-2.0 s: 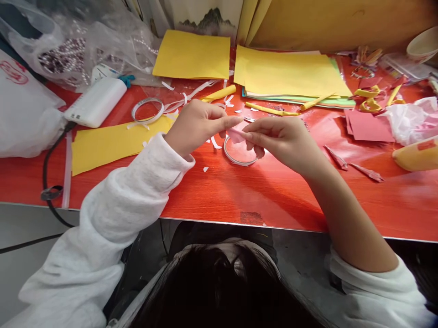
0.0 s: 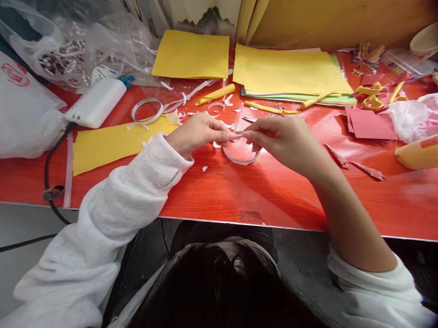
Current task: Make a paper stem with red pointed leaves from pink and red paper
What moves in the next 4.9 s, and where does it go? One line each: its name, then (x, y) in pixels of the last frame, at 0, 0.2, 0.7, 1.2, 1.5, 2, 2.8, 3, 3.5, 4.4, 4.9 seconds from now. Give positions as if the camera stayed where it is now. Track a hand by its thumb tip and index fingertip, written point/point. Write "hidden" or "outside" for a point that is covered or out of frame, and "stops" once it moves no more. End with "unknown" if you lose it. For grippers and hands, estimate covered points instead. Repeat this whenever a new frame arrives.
thin pink paper stem: (237, 136) (238, 135) (240, 135) (243, 134) (240, 135) (246, 124) (238, 153) (237, 156) (240, 154) (254, 156) outside
left hand: (242, 137)/(232, 144) (241, 138)/(234, 144) (240, 141)/(235, 146) (246, 144)/(237, 143) (247, 145)/(235, 142) (249, 128)/(238, 133) (248, 123)/(233, 129) (247, 129)/(229, 132) (244, 113)/(229, 134) (232, 100)/(233, 116) (339, 154)/(343, 145)
right hand: (245, 134)/(243, 142) (246, 134)/(243, 140) (248, 133)/(242, 141) (251, 130)/(247, 136) (247, 130)/(242, 133) (250, 118)/(248, 126) (236, 142)/(233, 151) (235, 145)/(233, 156) (232, 145)/(233, 156) (243, 148)/(240, 150) (436, 193)/(414, 193)

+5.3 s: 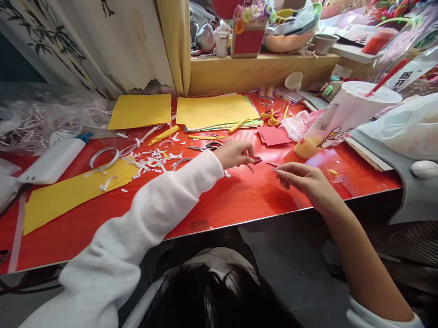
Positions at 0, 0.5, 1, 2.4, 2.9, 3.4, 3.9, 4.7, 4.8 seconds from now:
thin pink paper stem: (277, 167) (211, 178) (194, 170) (193, 171) (193, 172) (194, 172) (197, 175) (194, 166) (193, 165)
red pointed paper leaf: (256, 159) (196, 171) (189, 168) (191, 171) (191, 171) (191, 171) (190, 171) (190, 164) (189, 164)
left hand: (254, 162)/(252, 160) (195, 174)/(204, 169) (186, 170)/(195, 165) (190, 169)/(195, 167) (190, 169)/(196, 169) (189, 164)/(196, 168) (190, 168)/(193, 165) (191, 161)/(195, 161) (191, 160)/(195, 160)
right hand: (278, 173)/(276, 172) (206, 177)/(210, 179) (190, 169)/(196, 172) (187, 171)/(197, 172) (188, 171)/(198, 173) (189, 171)/(198, 170) (189, 167)/(191, 173) (191, 165)/(193, 172) (191, 164)/(192, 172)

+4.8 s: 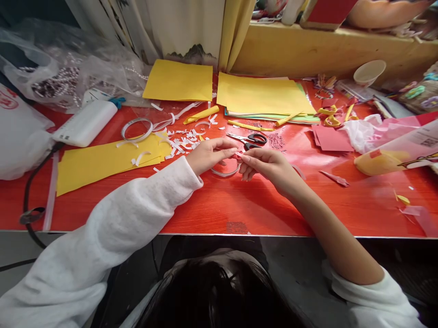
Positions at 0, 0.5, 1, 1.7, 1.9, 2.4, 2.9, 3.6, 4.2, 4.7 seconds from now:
thin pink paper stem: (242, 158) (242, 160) (250, 183) (332, 165) (347, 171) (378, 185) (259, 169) (250, 172) (254, 173) (254, 173)
red pointed paper leaf: (237, 155) (233, 153) (237, 164) (325, 139) (341, 143) (378, 153) (242, 150) (229, 158) hidden hidden
red pointed paper leaf: (335, 179) (335, 179) (335, 179) (335, 179) (335, 179) (366, 156) (237, 140) (228, 147) (229, 158) (229, 159)
left hand: (240, 151)/(241, 151) (229, 142)/(228, 141) (240, 153)/(247, 143) (251, 153)/(252, 151) (317, 182)/(320, 179) (339, 153)/(346, 154) (227, 140)/(230, 135) (225, 148)/(231, 143) (226, 148)/(222, 142) (227, 149)/(224, 144)
right hand: (244, 156)/(239, 165) (244, 159)/(237, 157) (240, 164)/(234, 170) (324, 144)/(313, 133) unknown

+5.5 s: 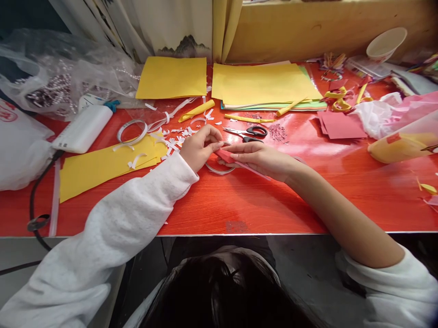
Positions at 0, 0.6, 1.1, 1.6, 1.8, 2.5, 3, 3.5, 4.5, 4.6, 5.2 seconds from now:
thin pink paper stem: (250, 169) (249, 169) (250, 172) (249, 169) (247, 173) (247, 176) (247, 175) (249, 179) (234, 149) stops
red pointed paper leaf: (224, 155) (225, 156) (227, 156) (225, 150) (225, 151) (223, 153) (224, 153) (225, 156) (225, 143) stops
left hand: (224, 145)/(220, 142) (222, 146)/(222, 147) (221, 142)/(220, 143) (220, 129)/(217, 144) (219, 133)/(219, 143) (216, 133)/(218, 140) (221, 137)/(217, 144) (225, 137)/(214, 149) (224, 132)/(220, 142) (222, 132)/(220, 141) (224, 134)/(220, 146)
right hand: (230, 156)/(219, 150) (230, 158)/(220, 150) (230, 159)/(220, 149) (230, 155)/(219, 143) (228, 155)/(217, 146) (227, 156)/(217, 151) (228, 154)/(217, 151) (227, 153)/(218, 155) (233, 142)/(227, 149) (233, 143)/(227, 148) (228, 153)/(224, 148)

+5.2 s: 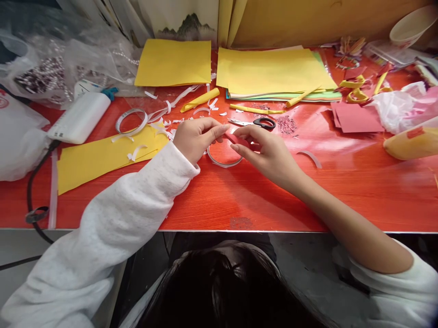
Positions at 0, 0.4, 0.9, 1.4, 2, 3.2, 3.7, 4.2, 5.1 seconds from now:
thin pink paper stem: (238, 142) (238, 141) (240, 141) (241, 143) (255, 140) (240, 141) (255, 152) (276, 151) (237, 150)
red pointed paper leaf: (231, 136) (232, 137) (233, 139) (235, 142) (235, 137) (233, 138) (235, 141) (237, 144) (231, 146)
left hand: (231, 125)/(225, 137) (229, 123)/(226, 135) (236, 132)/(228, 136) (238, 140)/(230, 141) (235, 141)/(231, 135) (235, 147)/(229, 147) (234, 143)/(234, 146) (241, 155)/(255, 126) (243, 137)/(225, 148)
right hand: (234, 146)/(230, 140) (234, 143)/(228, 143) (234, 146)/(233, 145) (235, 151)/(234, 146) (246, 141)/(247, 140) (240, 151)/(244, 156) (258, 124)/(238, 150) (249, 132)/(235, 140) (234, 155)/(234, 152)

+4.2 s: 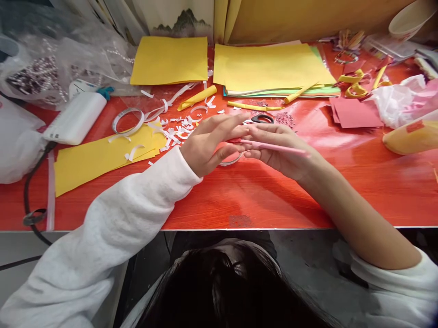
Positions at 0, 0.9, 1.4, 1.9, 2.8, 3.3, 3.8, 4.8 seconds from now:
thin pink paper stem: (274, 148) (234, 148) (236, 148) (237, 144) (235, 135) (229, 135) (227, 134) (233, 134)
red pointed paper leaf: (234, 141) (228, 144) (229, 146) (219, 137) (212, 121) (210, 121) (206, 118) (205, 111)
left hand: (238, 153)/(252, 123) (240, 135)/(223, 146) (234, 144)/(226, 148) (221, 121)/(209, 132) (204, 101)/(192, 116) (205, 99)/(192, 116) (221, 115)/(218, 125) (238, 134)/(228, 133)
right hand: (247, 129)/(233, 137) (232, 152)/(232, 150) (236, 153)/(236, 155) (238, 152)/(237, 151) (241, 140)/(233, 142) (242, 141)/(235, 139) (241, 142)/(234, 136) (236, 139)/(227, 144)

